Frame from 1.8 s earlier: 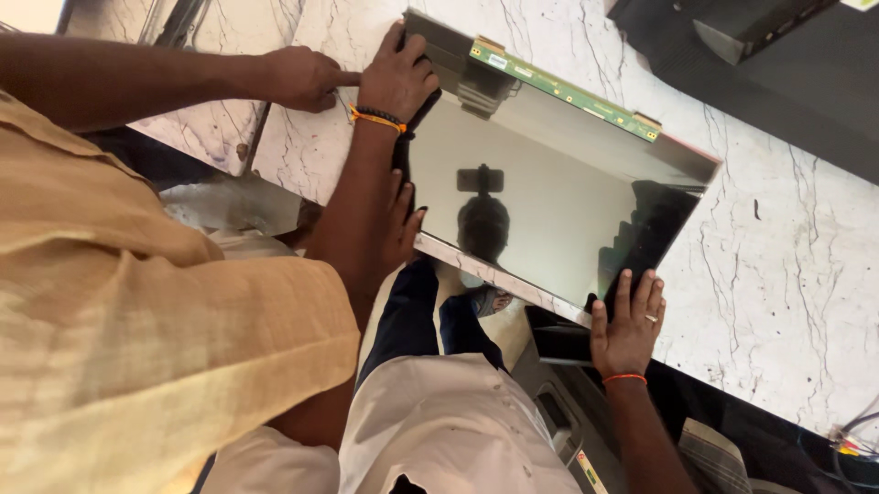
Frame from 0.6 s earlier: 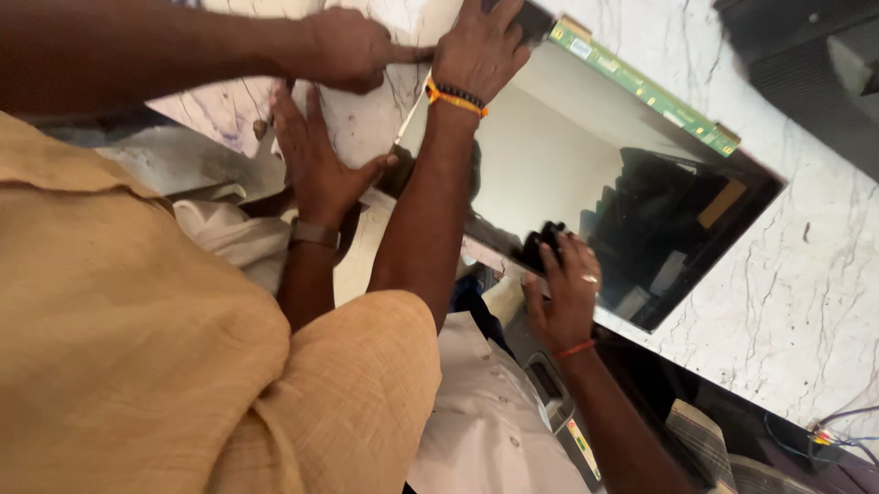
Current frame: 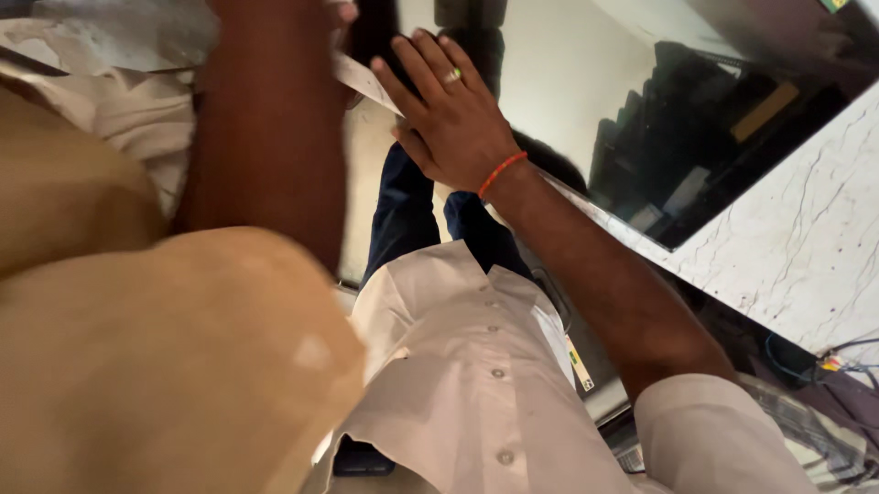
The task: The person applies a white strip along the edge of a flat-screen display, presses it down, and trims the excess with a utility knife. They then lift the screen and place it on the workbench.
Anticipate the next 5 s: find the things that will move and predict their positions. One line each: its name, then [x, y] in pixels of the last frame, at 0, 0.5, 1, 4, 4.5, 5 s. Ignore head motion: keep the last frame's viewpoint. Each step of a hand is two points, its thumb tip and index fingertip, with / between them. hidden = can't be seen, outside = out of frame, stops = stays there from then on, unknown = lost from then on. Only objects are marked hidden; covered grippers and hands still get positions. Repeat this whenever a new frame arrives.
left hand: [362, 17]/[347, 17] [347, 18]/[323, 8] [387, 45]/[356, 37] [384, 42]/[350, 36] unknown
right hand: [402, 129]/[388, 70] [416, 114]/[408, 59] [428, 148]/[406, 94] [449, 163]/[429, 113] [453, 163]/[432, 112] [443, 152]/[425, 109]

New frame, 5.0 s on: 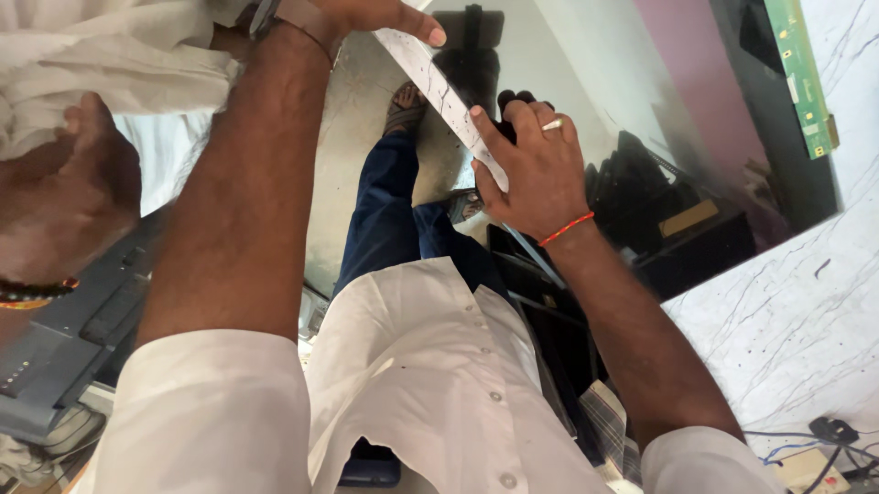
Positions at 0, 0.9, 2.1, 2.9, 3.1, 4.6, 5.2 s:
left hand: [434, 34]/[395, 12] [438, 37]/[400, 13] [432, 46]/outside [433, 47]/outside [424, 48]/outside [412, 92]/outside [449, 105]/outside
right hand: [481, 164]/[479, 116] [496, 141]/[481, 122] [495, 145]/[484, 125] [500, 144]/[496, 133] [582, 204]/[602, 213] [618, 312]/[627, 322] [616, 307]/[627, 324]

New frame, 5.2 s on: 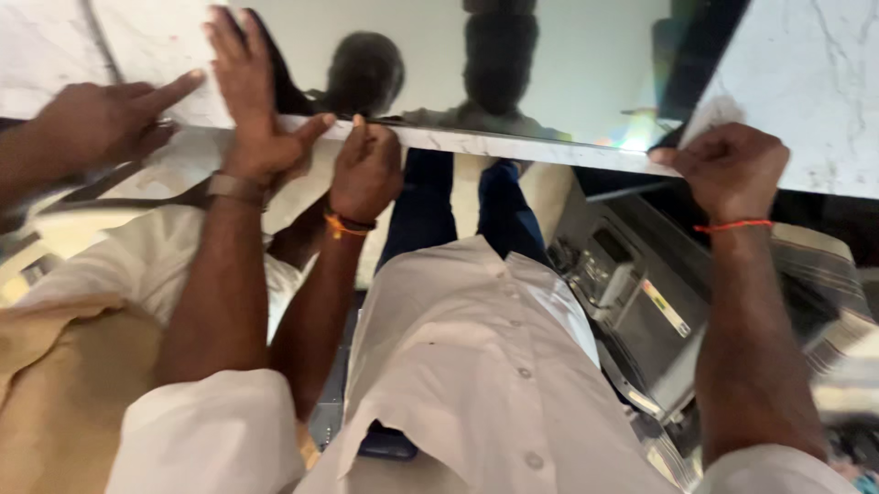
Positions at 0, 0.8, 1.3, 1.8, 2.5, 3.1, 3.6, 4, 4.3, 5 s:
left hand: [340, 121]/[246, 24] [330, 129]/[245, 31] [324, 129]/[239, 31] [326, 126]/[243, 26] [331, 128]/[242, 32] [327, 125]/[243, 31] [331, 125]/[245, 33] [332, 122]/[243, 31] [334, 123]/[244, 28] [326, 127]/[244, 28]
right hand: [663, 150]/[690, 159] [656, 155]/[689, 163] [667, 155]/[691, 154] [641, 163]/[696, 157] [644, 154]/[699, 159] [657, 149]/[702, 155] [634, 147]/[702, 153] [657, 149]/[702, 154] [646, 149]/[696, 162] [668, 154]/[685, 149]

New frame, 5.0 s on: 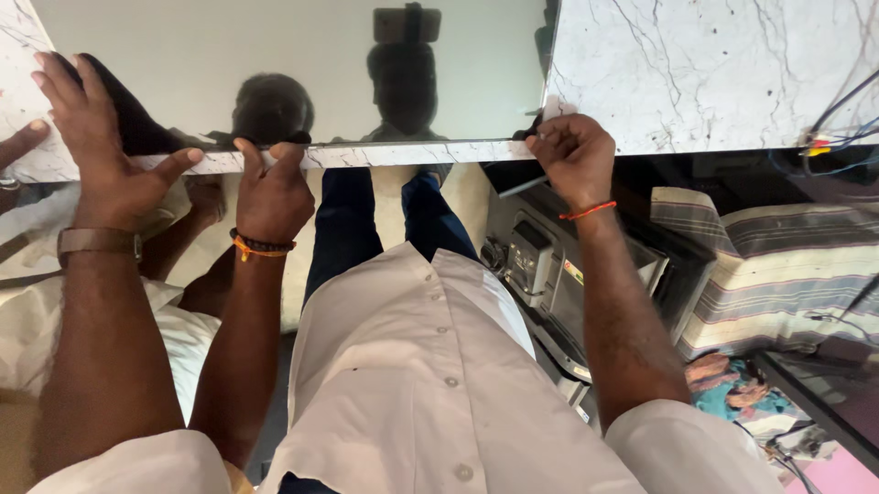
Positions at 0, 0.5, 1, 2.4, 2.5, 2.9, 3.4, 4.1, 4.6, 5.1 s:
left hand: [199, 165]/[80, 77] [194, 150]/[109, 76] [195, 137]/[113, 70] [185, 139]/[109, 73] [185, 139]/[109, 74] [184, 139]/[111, 75] [187, 139]/[110, 76] [186, 143]/[110, 81] [260, 131]/[266, 67] [490, 116]/[522, 108]

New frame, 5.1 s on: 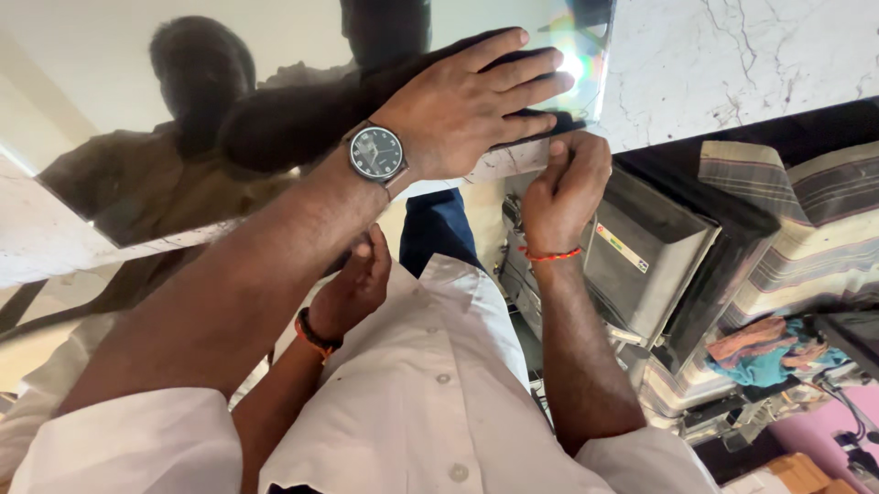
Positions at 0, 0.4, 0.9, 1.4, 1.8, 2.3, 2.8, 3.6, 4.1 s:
thin black edge strip: [549, 136] [529, 142] [529, 153] [541, 158] [518, 151] [496, 166] stops
left hand: [506, 130]/[546, 115] [501, 142]/[544, 128] [518, 154]/[526, 161] [516, 159]/[511, 166] [503, 167]/[521, 148] [495, 160]/[530, 141] [497, 121]/[536, 118] [237, 152]/[240, 121] [377, 142]/[428, 120]
right hand: [562, 144]/[561, 148] [554, 160]/[549, 168] [533, 173]/[531, 173] [533, 164]/[537, 147] [507, 173]/[509, 176] [542, 223]/[531, 226] [627, 174]/[651, 174] [698, 102]/[684, 107] [573, 175]/[578, 156]

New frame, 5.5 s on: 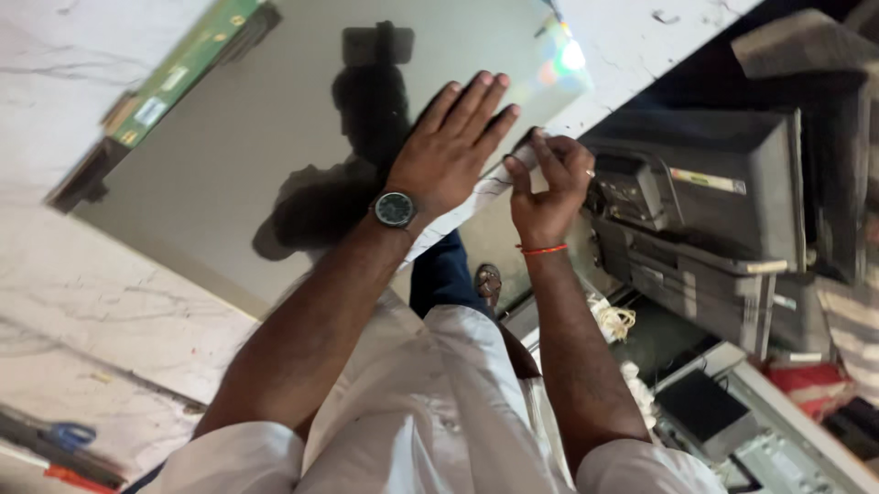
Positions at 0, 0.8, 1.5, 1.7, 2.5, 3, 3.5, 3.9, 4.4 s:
thin black edge strip: [505, 156] [520, 142] [514, 137] [511, 136] [493, 153] stops
thin metal utility blade: [544, 134] [547, 145] [574, 114] [575, 114] [589, 147] [618, 67] [533, 142] stops
left hand: [484, 147]/[508, 105] [477, 133]/[509, 95] [473, 131]/[508, 95] [480, 132]/[508, 94] [487, 135]/[509, 96] stops
right hand: [510, 163]/[534, 134] [504, 152]/[528, 120] [537, 129]/[538, 127] [538, 132]/[538, 126] [571, 132]/[587, 144] [602, 94]/[618, 60] [508, 151]/[523, 125] [503, 153]/[528, 121] [502, 157]/[531, 122]

